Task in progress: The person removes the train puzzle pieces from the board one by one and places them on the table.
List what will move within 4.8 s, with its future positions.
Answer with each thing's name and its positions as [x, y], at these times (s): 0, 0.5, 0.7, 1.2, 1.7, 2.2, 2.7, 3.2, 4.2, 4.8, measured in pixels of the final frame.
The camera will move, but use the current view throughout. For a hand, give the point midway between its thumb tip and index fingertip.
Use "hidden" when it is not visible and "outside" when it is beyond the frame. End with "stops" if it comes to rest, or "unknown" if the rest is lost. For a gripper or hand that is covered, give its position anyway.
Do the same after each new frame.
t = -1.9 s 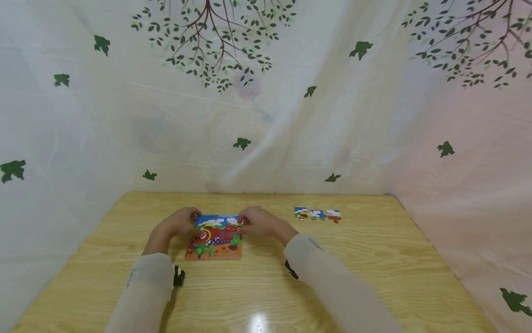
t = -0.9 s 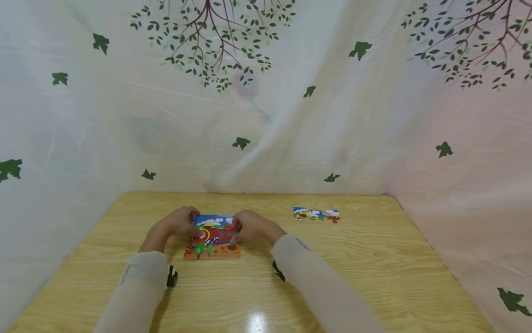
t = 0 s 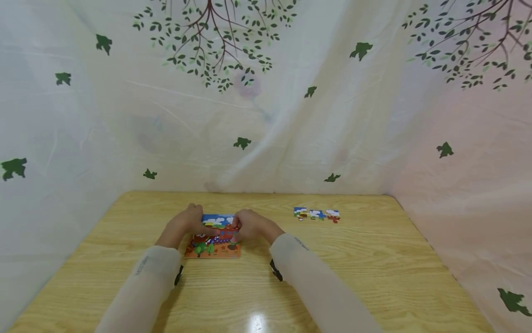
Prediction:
red and green train-rear puzzle piece: [232, 234] [232, 234] [232, 234] [232, 234] [232, 234] [233, 232] [233, 231] [230, 230] [232, 229] [254, 221]
right hand: [233, 235] [233, 234] [234, 234] [234, 233] [234, 234] [234, 232] [235, 230] [234, 229] [231, 233] [252, 221]

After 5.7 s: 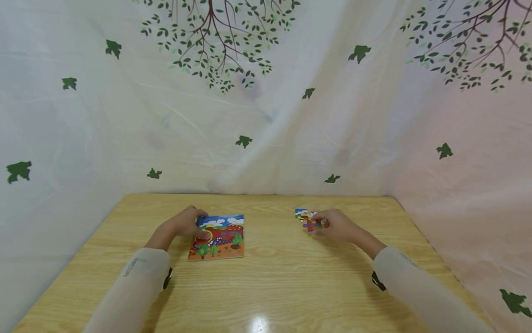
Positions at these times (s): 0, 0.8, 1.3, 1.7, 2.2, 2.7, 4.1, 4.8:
red and green train-rear puzzle piece: [315, 225] [341, 230] stops
right hand: [312, 226] [339, 231] [339, 232] [335, 231] [292, 221] [251, 222] [218, 234] [217, 233]

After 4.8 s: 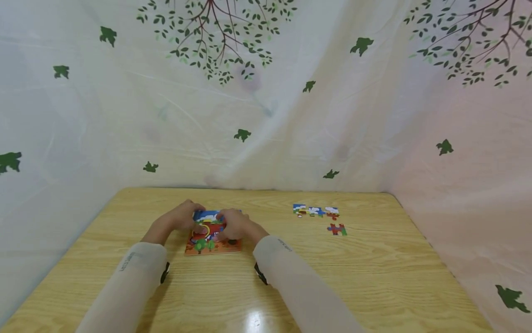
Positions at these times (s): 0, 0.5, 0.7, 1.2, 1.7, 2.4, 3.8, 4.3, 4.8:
red train-middle puzzle piece with blue wheels: [215, 230] [216, 228] [216, 227] [217, 225] [231, 222] [275, 216] [320, 227] stops
right hand: [215, 228] [214, 227] [216, 226] [219, 219] [233, 214] [276, 208] [320, 219] stops

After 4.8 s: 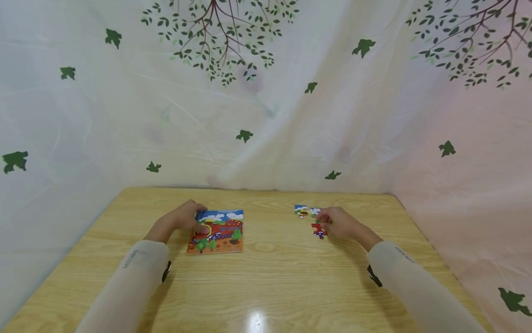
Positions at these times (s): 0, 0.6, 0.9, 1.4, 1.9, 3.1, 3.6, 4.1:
left hand: [209, 221] [210, 221] [209, 220] [206, 231] stops
right hand: [319, 223] [307, 216] [288, 214] [252, 216] [222, 226] [213, 231] [213, 230] [222, 225]

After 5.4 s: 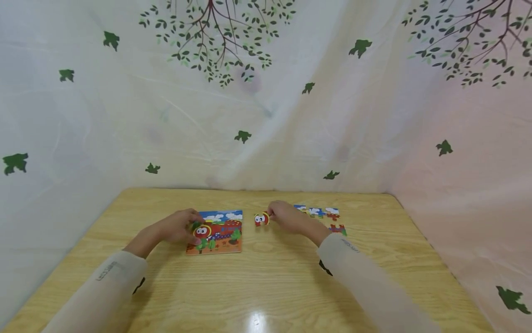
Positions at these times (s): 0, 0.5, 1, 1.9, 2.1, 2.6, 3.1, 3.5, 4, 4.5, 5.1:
train-face puzzle piece: [262, 219] [287, 224] [296, 228] stops
right hand: [271, 217] [296, 221] [305, 226] [304, 226] [295, 227] [263, 225] [236, 233] [228, 239] stops

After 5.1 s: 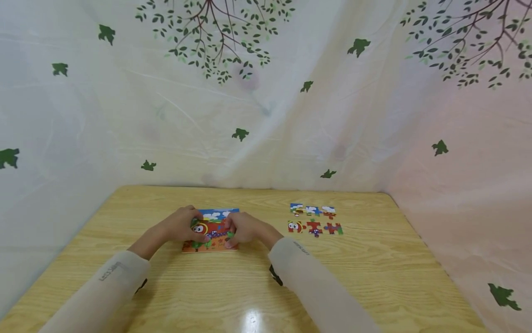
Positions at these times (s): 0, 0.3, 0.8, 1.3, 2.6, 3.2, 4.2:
orange corner puzzle piece with green tree: [229, 240] [229, 238] [236, 230] [266, 232] [343, 245] [344, 248] [340, 248]
right hand: [226, 237] [226, 235] [236, 228] [265, 225] [341, 241] [343, 245] [287, 228]

